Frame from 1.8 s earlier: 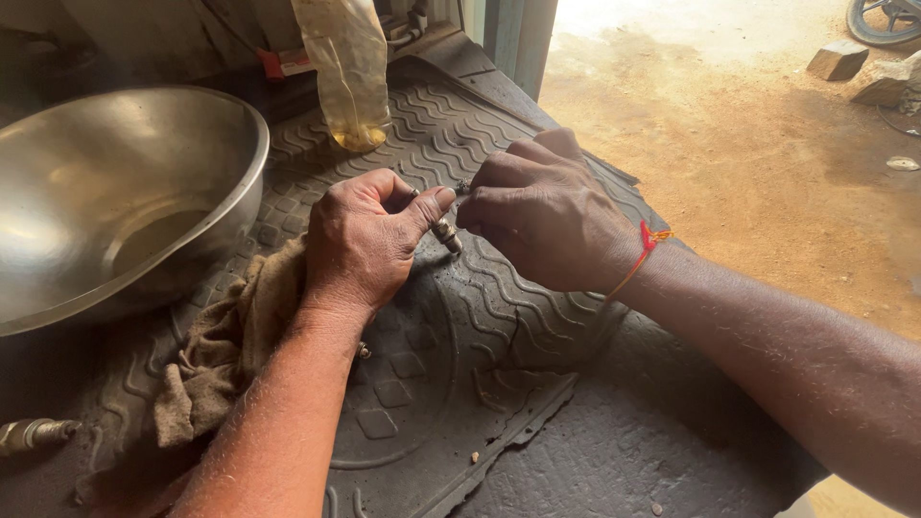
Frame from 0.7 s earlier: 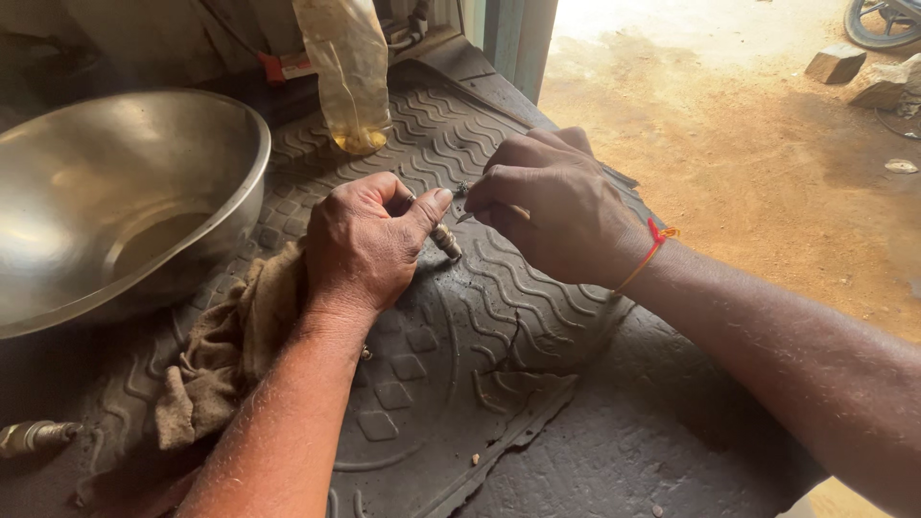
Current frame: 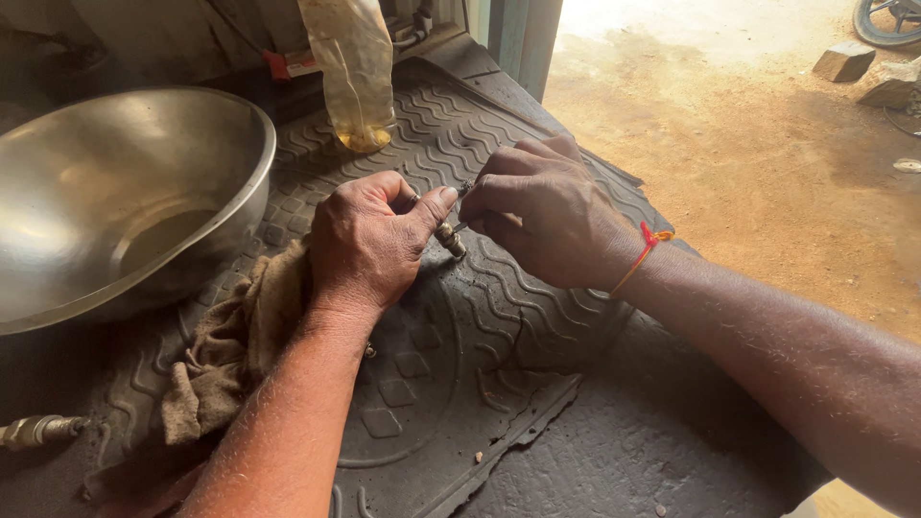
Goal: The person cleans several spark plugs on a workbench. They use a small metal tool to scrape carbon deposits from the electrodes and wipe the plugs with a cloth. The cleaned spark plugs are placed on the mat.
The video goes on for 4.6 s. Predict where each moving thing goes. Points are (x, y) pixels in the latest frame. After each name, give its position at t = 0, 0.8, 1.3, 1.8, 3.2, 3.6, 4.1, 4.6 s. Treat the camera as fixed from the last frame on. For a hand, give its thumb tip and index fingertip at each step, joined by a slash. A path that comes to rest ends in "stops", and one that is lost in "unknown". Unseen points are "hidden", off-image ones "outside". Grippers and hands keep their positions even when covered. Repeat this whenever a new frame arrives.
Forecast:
small flat metal blade: (460, 227) hidden hidden (472, 218) (472, 211) (465, 217) (460, 220) (456, 229)
left hand: (452, 192)/(417, 228) (447, 186)/(432, 201) (450, 186)/(438, 202) (443, 185)/(427, 211) (448, 185)/(422, 213) (448, 187)/(423, 213) (441, 185)/(415, 214) (443, 187)/(415, 218)
right hand: (474, 223)/(470, 222) (475, 230)/(456, 224) (462, 249)/(450, 241) (485, 214)/(483, 212) (487, 211)/(480, 204) (481, 218)/(473, 206) (473, 227)/(471, 218) (471, 235)/(467, 238)

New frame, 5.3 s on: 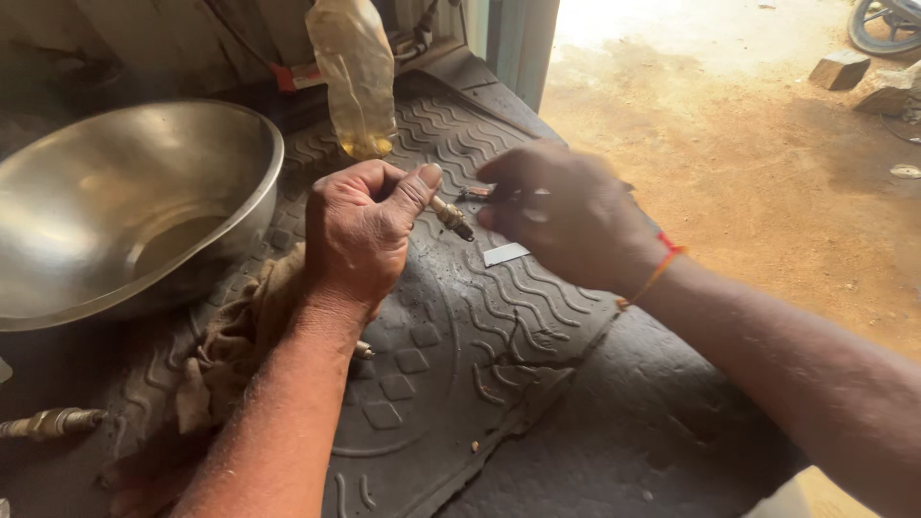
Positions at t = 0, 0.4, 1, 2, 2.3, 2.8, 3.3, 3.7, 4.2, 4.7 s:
spark plug with white ceramic insulator: (443, 211) (431, 209) (429, 234) (441, 214) (450, 236) (449, 233) (452, 239) (452, 219) (457, 240) (457, 253)
dirty brown cloth: (245, 331) (245, 331) (319, 267) (330, 246) (411, 235) (420, 275) (421, 273) (409, 230) (412, 224) (428, 240)
left hand: (435, 171)/(424, 202) (370, 177)/(353, 187) (310, 217)/(292, 231) (265, 189)/(294, 182) (421, 241)/(417, 229) (389, 231)/(395, 214) (392, 236)/(387, 239) (449, 258)/(431, 256) (426, 255)/(425, 241) (448, 266)/(418, 262)
right hand: (476, 220)/(483, 191) (465, 230)/(457, 214) (456, 245)/(453, 242) (458, 219)/(462, 229) (465, 226)/(458, 265) (457, 236)/(452, 250) (458, 236)/(465, 257) (457, 224)/(457, 216) (460, 241)/(463, 234) (464, 242)/(468, 267)

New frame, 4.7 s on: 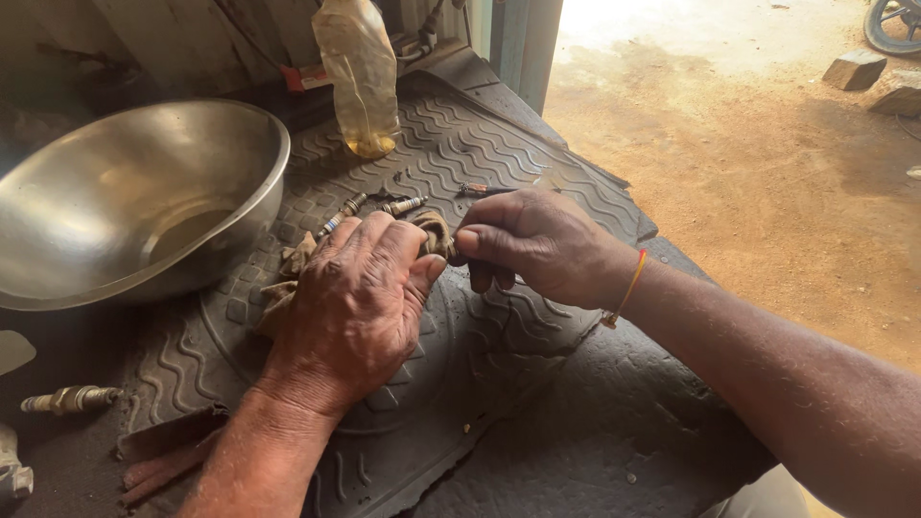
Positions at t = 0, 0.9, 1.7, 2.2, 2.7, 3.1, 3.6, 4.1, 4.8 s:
spark plug with white ceramic insulator: (450, 248) (453, 265) (442, 261) (433, 259) (428, 259) (425, 259) (421, 259) (423, 222) (397, 234)
dirty brown cloth: (420, 233) (307, 278) (433, 201) (436, 231) (419, 244) (431, 237) (415, 249) (359, 264) (402, 297)
left hand: (440, 259)/(412, 255) (444, 243)/(419, 259) (443, 249)/(429, 208) (419, 222)/(405, 249) (402, 223)/(385, 250) (413, 223)/(398, 247) (398, 225)/(384, 248) (331, 199)/(325, 236) (390, 240)/(384, 223)
right hand: (456, 236)/(462, 262) (459, 243)/(477, 279) (458, 197)/(447, 246) (431, 272)/(461, 259) (435, 229)/(427, 276) (433, 270)/(440, 272) (429, 246)/(430, 279) (443, 243)/(458, 229) (433, 252)/(441, 209)

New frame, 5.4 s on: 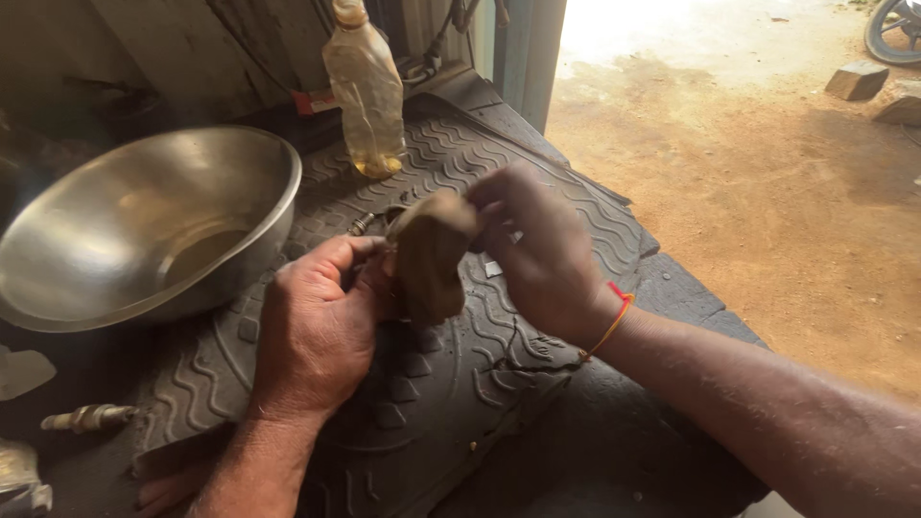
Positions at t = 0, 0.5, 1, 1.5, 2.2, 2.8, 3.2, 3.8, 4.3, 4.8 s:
spark plug with white ceramic insulator: hidden hidden (413, 263) (393, 281) (383, 284) (375, 287) (378, 279) (447, 277) (415, 278) hidden
dirty brown cloth: (429, 259) (461, 282) (479, 227) (448, 296) (440, 261) (436, 294) (444, 299) (487, 243) (451, 274) (423, 266)
left hand: (396, 254)/(398, 253) (448, 274)/(448, 268) (401, 265)/(407, 254) (420, 273)/(432, 291) (407, 271)/(421, 274) (401, 267)/(416, 302) (412, 258)/(427, 287) (439, 288)/(444, 263) (424, 286)/(426, 263) (404, 272)/(425, 323)
right hand: (468, 232)/(461, 217) (451, 245)/(451, 250) (514, 197)/(490, 187) (448, 272)/(439, 254) (477, 247)/(451, 209) (441, 290)/(423, 253) (440, 265)/(444, 262) (507, 194)/(484, 180) (446, 280)/(436, 253) (432, 306)/(424, 286)

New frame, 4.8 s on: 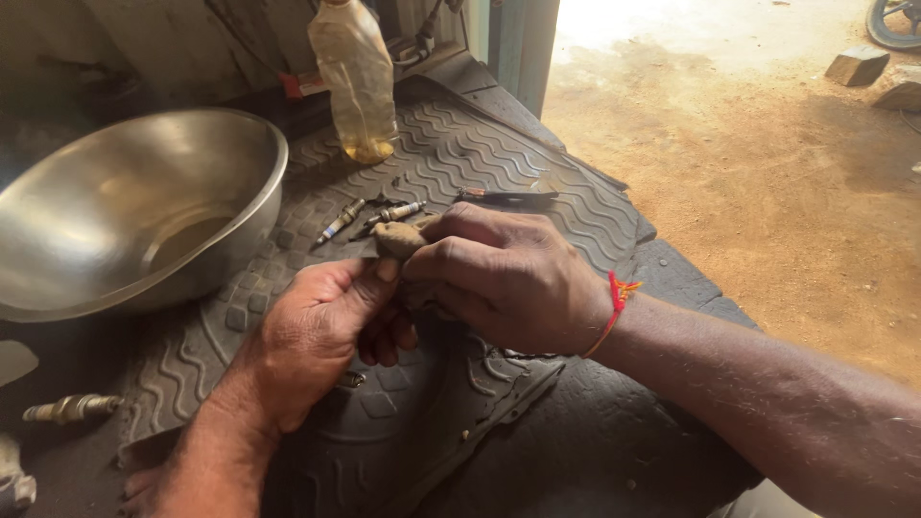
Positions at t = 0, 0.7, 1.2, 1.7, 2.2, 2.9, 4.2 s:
spark plug with white ceramic insulator: hidden hidden (399, 259) (401, 258) (405, 256) (390, 236) (402, 241)
dirty brown cloth: (407, 252) (465, 297) (501, 236) (462, 288) (450, 295) (459, 269) (457, 274)
left hand: (389, 259)/(413, 311) (432, 278)/(423, 283) (405, 279)/(409, 249) (421, 274)/(424, 252) (403, 263)/(401, 252) (395, 250)/(414, 247) (404, 262)/(427, 247)
right hand: (418, 293)/(408, 273) (436, 247)/(429, 242) (504, 168)/(490, 175) (444, 241)/(440, 241) (440, 238)/(428, 216) (446, 217)/(419, 209) (447, 217)/(416, 189)

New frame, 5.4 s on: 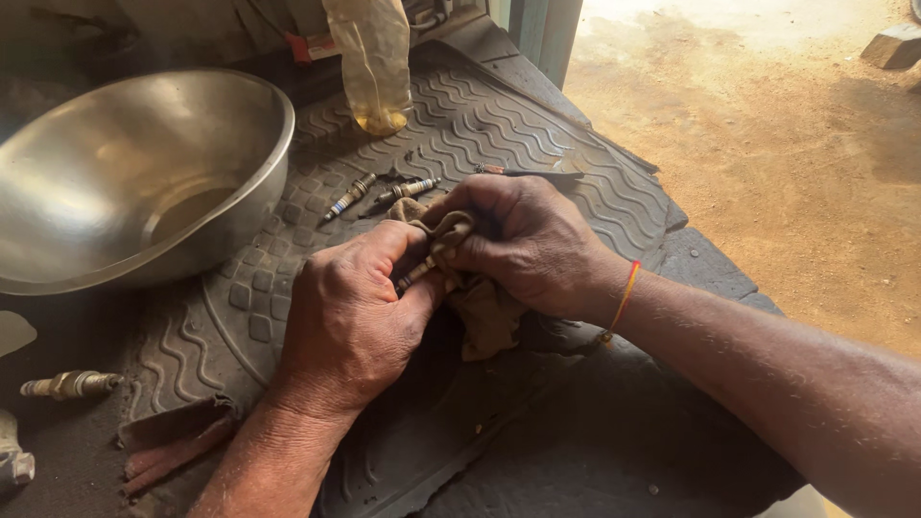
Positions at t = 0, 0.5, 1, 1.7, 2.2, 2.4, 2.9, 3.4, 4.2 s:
spark plug with white ceramic insulator: (426, 266) (431, 229) (392, 216) (326, 194) (371, 214) (332, 207) (383, 216) (364, 222) (258, 397)
dirty brown cloth: (475, 285) (523, 202) (467, 282) (395, 261) (550, 168) (556, 161) (443, 265) (582, 158) (621, 175)
left hand: (442, 270)/(430, 243) (439, 247)/(428, 226) (433, 261)/(424, 235) (334, 190)/(324, 166) (362, 205)/(373, 193) (297, 185)/(324, 183) (391, 220)/(400, 214) (327, 196)/(358, 197) (264, 336)/(289, 338)
right hand: (439, 249)/(421, 223) (538, 138)/(511, 146) (446, 243)/(425, 208) (421, 356)/(374, 337) (567, 118)/(546, 97) (543, 163)/(546, 130) (436, 254)/(431, 217) (575, 92)/(585, 87) (647, 75)/(616, 117)

